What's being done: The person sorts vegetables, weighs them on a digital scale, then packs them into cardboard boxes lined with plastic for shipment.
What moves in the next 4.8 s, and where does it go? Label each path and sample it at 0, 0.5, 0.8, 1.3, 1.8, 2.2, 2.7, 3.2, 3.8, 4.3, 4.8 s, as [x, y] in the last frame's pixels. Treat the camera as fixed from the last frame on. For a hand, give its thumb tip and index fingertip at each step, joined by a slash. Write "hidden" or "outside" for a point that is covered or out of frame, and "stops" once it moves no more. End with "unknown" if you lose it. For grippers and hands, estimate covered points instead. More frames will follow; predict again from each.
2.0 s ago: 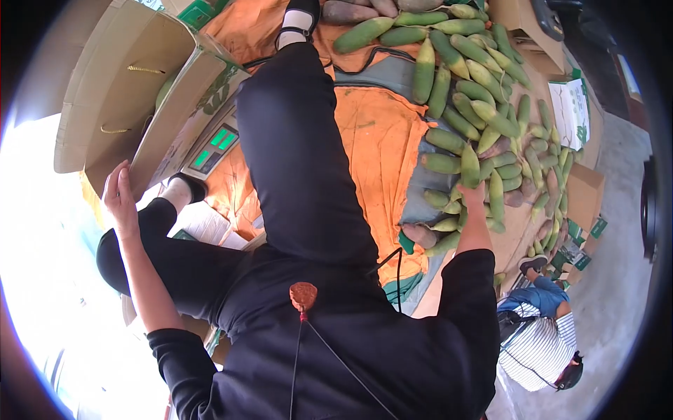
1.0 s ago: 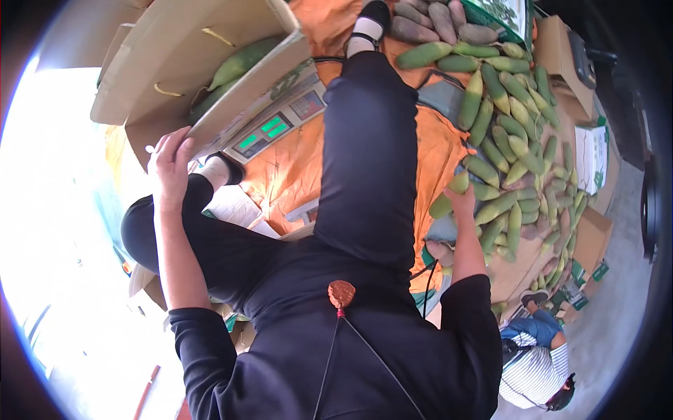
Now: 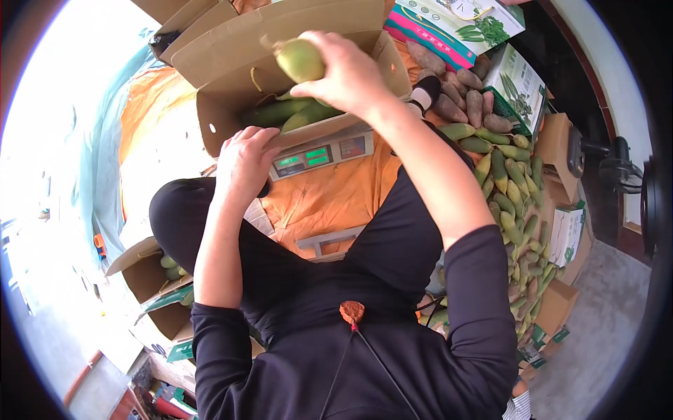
green radish with pale tip: [300, 60] [277, 103] [284, 102] stops
long light green radish: [466, 252] [466, 252] [466, 252] [466, 252] [466, 252] [466, 252] [466, 252] [460, 251] [465, 214] [417, 39] [320, 102]
left hand: [275, 150]/[275, 132] [272, 149]/[272, 132] [270, 146]/[268, 130] [272, 142]/[269, 128] [271, 133]/[273, 119] [267, 124]/[267, 115] [268, 121]/[271, 114] [273, 121]/[275, 114] [277, 145]/[279, 138] [270, 145]/[279, 135] [277, 144]/[279, 134]
right hand: [299, 87]/[305, 40] [280, 118]/[268, 91] [309, 78]/[306, 51] [467, 180]/[469, 171] [422, 259]/[425, 256] [445, 256]/[445, 256] [466, 247]/[457, 258] [463, 244]/[452, 253] [451, 233]/[456, 225] [441, 94]/[446, 42] [366, 99]/[343, 77]

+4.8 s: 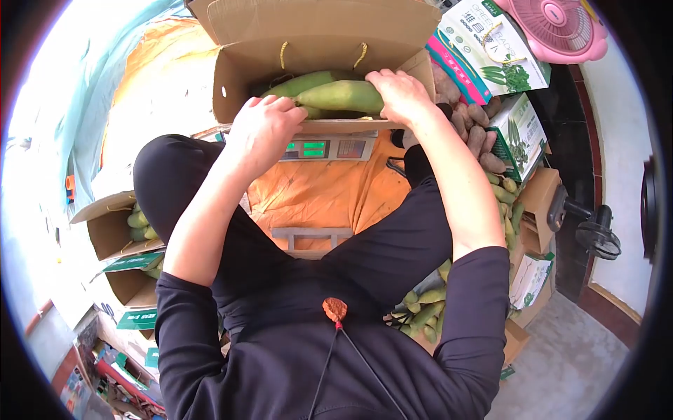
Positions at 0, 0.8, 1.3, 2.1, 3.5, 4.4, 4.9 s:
darker green radish: hidden hidden hidden hidden [399, 331] [390, 324] [470, 237]
left hand: [294, 127]/[298, 117] [300, 114]/[297, 103] [301, 113]/[299, 100] [299, 111]/[304, 98] [268, 98]/[269, 86] [293, 138]/[301, 118] [286, 150]/[292, 124]
right hand: [388, 108]/[373, 79] [444, 92]/[445, 80] [442, 91]/[444, 84] [521, 148]/[516, 140] [379, 328]/[380, 330] [387, 323]/[389, 325] [460, 257]/[473, 247]

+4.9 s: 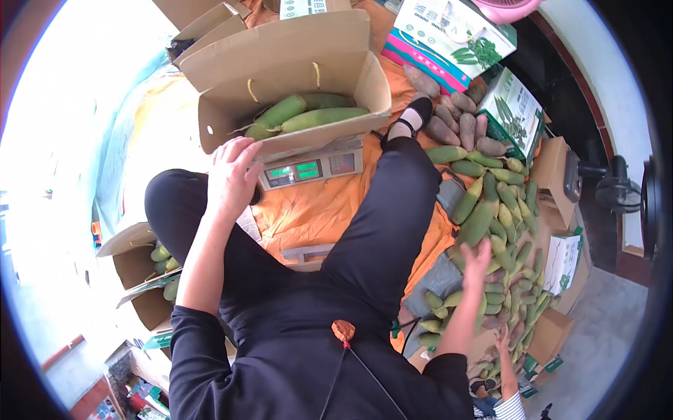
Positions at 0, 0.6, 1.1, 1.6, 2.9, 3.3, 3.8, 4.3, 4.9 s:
darker green radish: [476, 225] [275, 100] [328, 122] stops
open cardboard box with yellow handles: [289, 94] [289, 94] [289, 94] [289, 94] [293, 97] [283, 93] [279, 92] [195, 91] [138, 196]
left hand: [257, 167]/[257, 145] [247, 153]/[246, 137] [236, 150]/[236, 138] [238, 147]/[239, 135] [168, 121]/[160, 117] [207, 117]/[196, 111] [208, 117]/[202, 115] [141, 126]/[148, 130] [104, 213]/[103, 221]
right hand: [465, 246]/[477, 232] [289, 115]/[280, 85] [377, 57]/[379, 54] [384, 71]/[389, 70] [372, 77]/[372, 73] [377, 75]/[376, 70] [371, 69]/[372, 64] [266, 25]/[278, 20] [149, 175]/[166, 154]

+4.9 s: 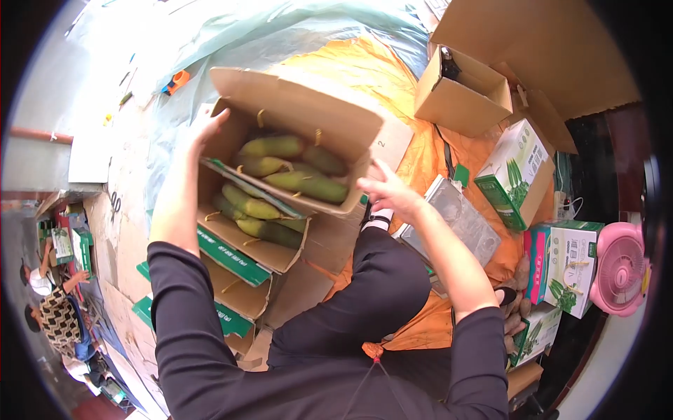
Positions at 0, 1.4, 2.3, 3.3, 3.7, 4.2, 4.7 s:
green and white printed cardboard box: [515, 174] [515, 174] [536, 184] [529, 206] [537, 243] [516, 254] [494, 263]
left hand: [231, 112]/[215, 111] [530, 227]/[548, 209] [482, 296]/[493, 280] [480, 296]/[484, 286] [485, 290]/[486, 280] [473, 285]/[475, 273] [476, 288]/[474, 279]
right hand: [360, 184]/[375, 163] [485, 273]/[483, 261] [523, 224]/[529, 225] [554, 215]/[545, 208] [538, 271]/[542, 256] [502, 302]/[504, 293] [505, 303]/[505, 292]

